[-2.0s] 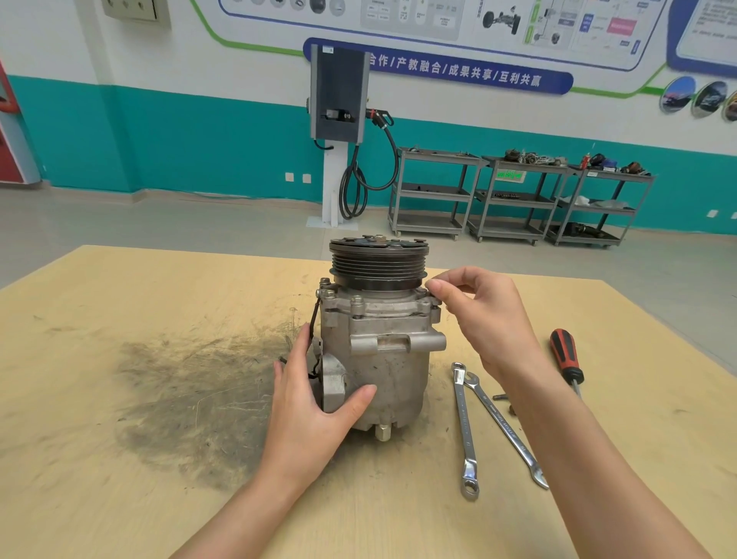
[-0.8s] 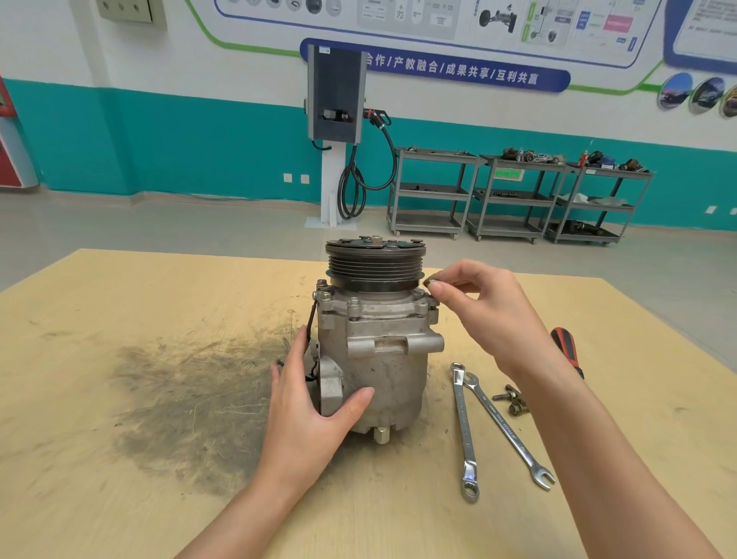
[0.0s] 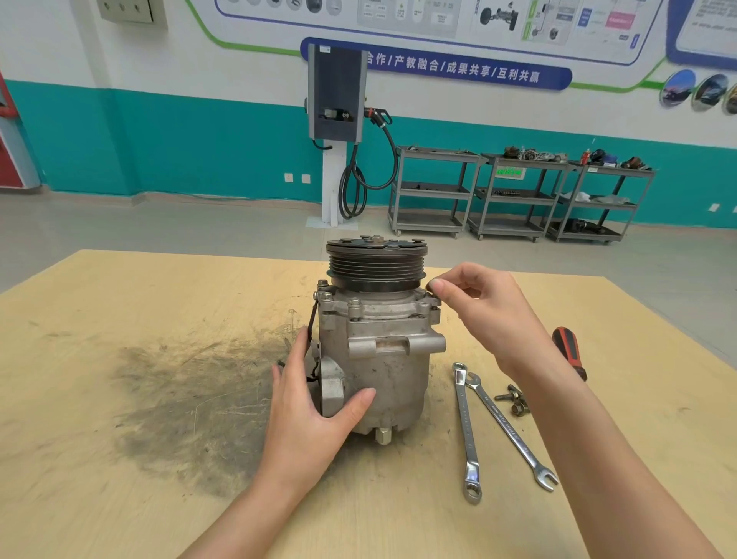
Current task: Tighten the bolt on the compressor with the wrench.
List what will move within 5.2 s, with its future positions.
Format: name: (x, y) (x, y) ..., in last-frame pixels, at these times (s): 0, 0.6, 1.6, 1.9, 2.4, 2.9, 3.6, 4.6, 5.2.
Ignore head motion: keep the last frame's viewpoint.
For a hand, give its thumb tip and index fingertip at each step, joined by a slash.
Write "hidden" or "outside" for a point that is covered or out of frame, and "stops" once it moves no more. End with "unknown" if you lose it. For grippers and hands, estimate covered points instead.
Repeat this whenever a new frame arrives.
silver offset ring wrench: (466, 432) (466, 432) (466, 432) (466, 432) (466, 432) (468, 432) (493, 265) (441, 261) (453, 253)
left hand: (377, 390)/(307, 318) (377, 395)/(307, 320) (380, 392)/(308, 320) (376, 393)/(307, 321) (379, 388)/(306, 321) (377, 388)/(306, 319) (375, 392)/(307, 318) (381, 389)/(304, 317) (384, 404)/(309, 318)
right hand: (431, 278)/(429, 287) (434, 273)/(429, 278) (468, 271)/(459, 267) (526, 277)/(521, 282) (473, 390)/(492, 408) (449, 393)/(480, 415) (484, 252)/(483, 264) (432, 253)/(436, 258) (440, 253)/(450, 253)

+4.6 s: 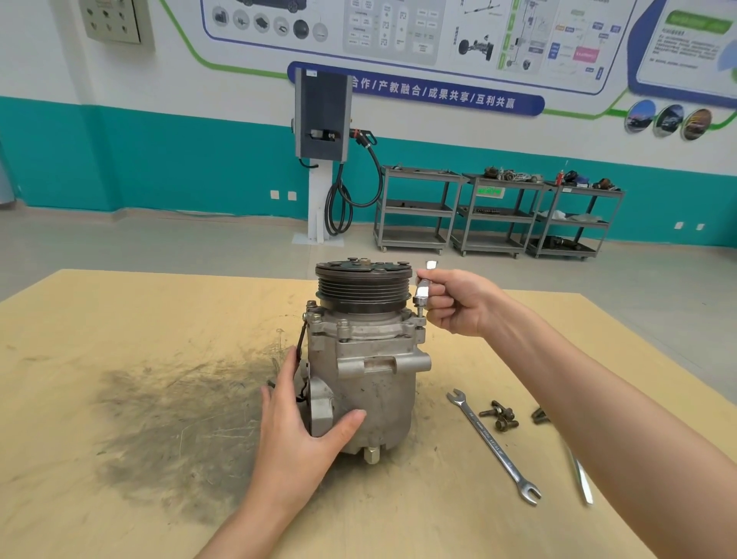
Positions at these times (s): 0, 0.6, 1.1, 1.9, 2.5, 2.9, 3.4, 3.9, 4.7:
silver offset ring wrench: (425, 284) (437, 275) (460, 283) (494, 259) (458, 280) (476, 305) (495, 274) (463, 306) (447, 307)
right hand: (416, 274)/(421, 279) (424, 274)/(434, 275) (447, 280)/(454, 283) (495, 237)/(466, 262) (462, 261)/(448, 279) (438, 282)/(436, 302) (495, 247)/(475, 281) (424, 303)/(419, 313) (408, 302)/(419, 313)

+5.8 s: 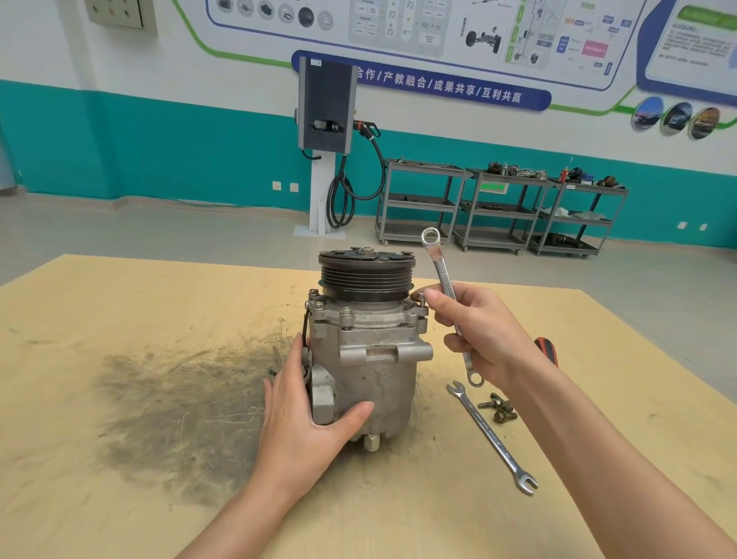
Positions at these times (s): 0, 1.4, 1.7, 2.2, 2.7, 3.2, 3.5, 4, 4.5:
silver offset ring wrench: (453, 307) (454, 310) (453, 314) (452, 317) stops
right hand: (422, 291)/(419, 301) (414, 297)/(419, 303) (419, 297)/(415, 301) (419, 300)/(417, 304) (411, 302)/(418, 305) stops

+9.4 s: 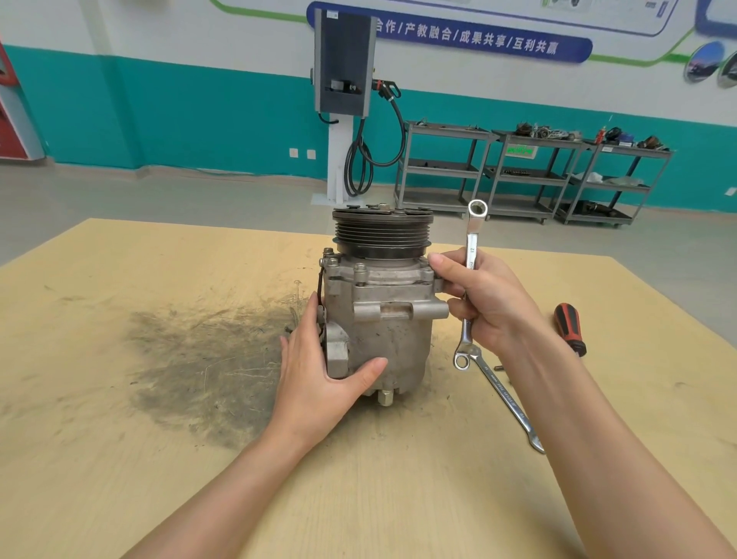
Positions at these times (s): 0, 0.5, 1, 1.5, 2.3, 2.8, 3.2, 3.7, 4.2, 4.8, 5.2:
silver offset ring wrench: (470, 286) (469, 285) (468, 285) (468, 283) (482, 217) (452, 233) (465, 236) (536, 243) (504, 252) (432, 244) (415, 246)
right hand: (425, 261)/(437, 263) (428, 259)/(440, 262) (426, 259)/(435, 262) (432, 258)/(434, 262) (484, 182)/(469, 211) (448, 215)/(446, 229) (466, 229)/(460, 234) (541, 222)/(515, 248) (491, 228)/(485, 246) (425, 233)/(434, 244) (432, 265)/(432, 255)

